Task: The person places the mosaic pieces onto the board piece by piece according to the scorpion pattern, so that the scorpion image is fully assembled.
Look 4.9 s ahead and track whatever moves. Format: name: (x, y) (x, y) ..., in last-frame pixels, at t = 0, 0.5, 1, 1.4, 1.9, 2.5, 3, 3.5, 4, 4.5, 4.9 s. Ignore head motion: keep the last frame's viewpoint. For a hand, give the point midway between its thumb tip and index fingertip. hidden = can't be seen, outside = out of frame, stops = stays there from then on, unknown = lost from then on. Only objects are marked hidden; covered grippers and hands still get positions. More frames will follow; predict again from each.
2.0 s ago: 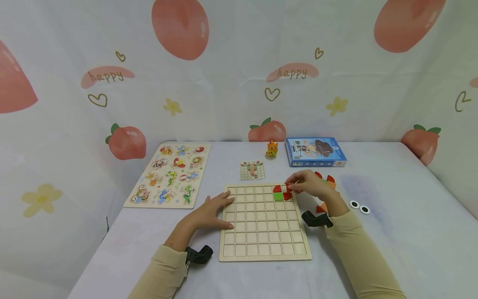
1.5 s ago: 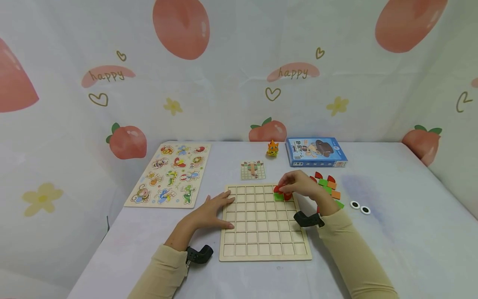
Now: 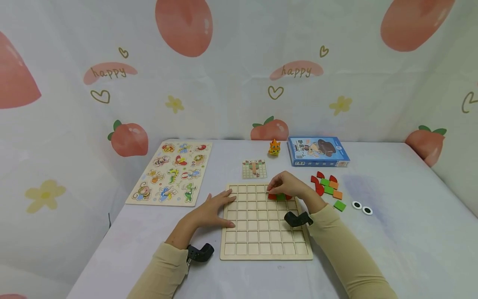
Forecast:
right hand: (266, 193) (265, 195) (266, 196) (270, 195) (274, 195) (289, 197) (307, 199) (326, 202) (335, 213) (343, 229) (346, 235)

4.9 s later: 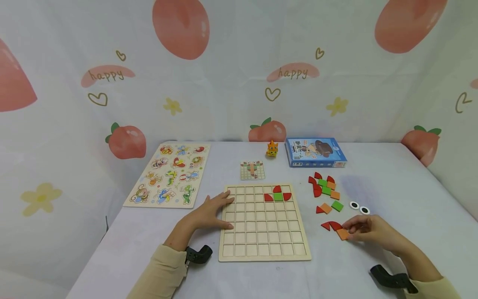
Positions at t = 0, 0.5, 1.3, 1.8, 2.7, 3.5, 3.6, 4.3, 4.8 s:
orange square tile: (344, 234) (344, 234) (344, 235) (343, 235) (312, 207) (278, 191) (276, 189) (261, 191) (259, 194)
right hand: (344, 234) (343, 236) (343, 238) (343, 238) (312, 210) (278, 193) (275, 192) (259, 193) (257, 196)

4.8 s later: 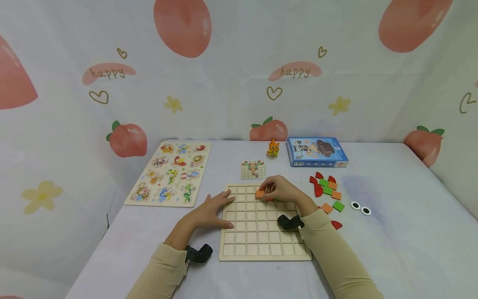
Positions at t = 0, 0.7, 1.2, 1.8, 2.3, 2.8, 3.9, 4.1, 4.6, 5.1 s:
right hand: (258, 196) (258, 198) (257, 198) (262, 191) (272, 187) (291, 192) (327, 210) (332, 213) (336, 225) (336, 228)

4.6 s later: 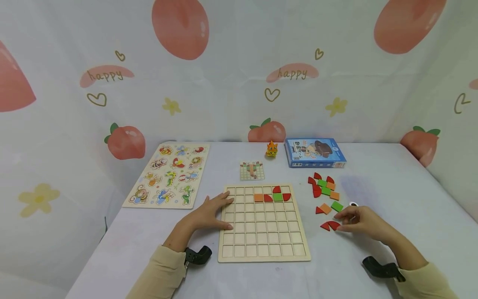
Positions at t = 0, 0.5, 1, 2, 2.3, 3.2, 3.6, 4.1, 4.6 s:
red quarter-circle tile: (334, 225) (334, 225) (335, 225) (336, 224) (338, 222) (315, 199) (293, 192) (270, 190) (255, 191)
right hand: (334, 225) (335, 229) (334, 228) (333, 229) (334, 227) (310, 204) (289, 195) (269, 191) (254, 191)

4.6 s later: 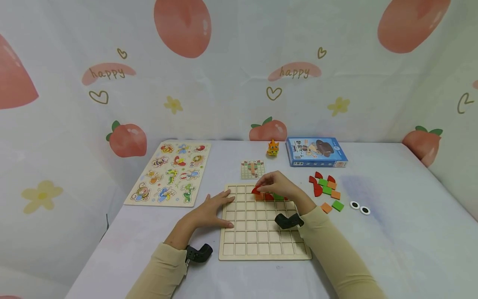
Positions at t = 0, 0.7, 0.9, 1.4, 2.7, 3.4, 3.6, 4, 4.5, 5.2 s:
right hand: (255, 190) (249, 194) (248, 195) (248, 196) (277, 188) (311, 190) (326, 191) (346, 194) (363, 202) (366, 212)

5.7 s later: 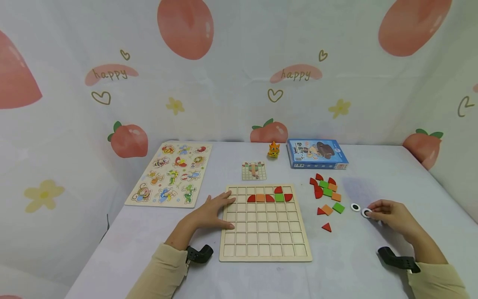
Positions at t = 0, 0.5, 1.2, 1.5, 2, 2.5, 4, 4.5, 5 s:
round black-and-white eye piece: (367, 213) (358, 204) (319, 190) (306, 187) (287, 185) (274, 185) (268, 190) stops
right hand: (367, 215) (357, 204) (318, 189) (304, 187) (285, 184) (273, 184) (267, 189) (268, 188) (277, 185)

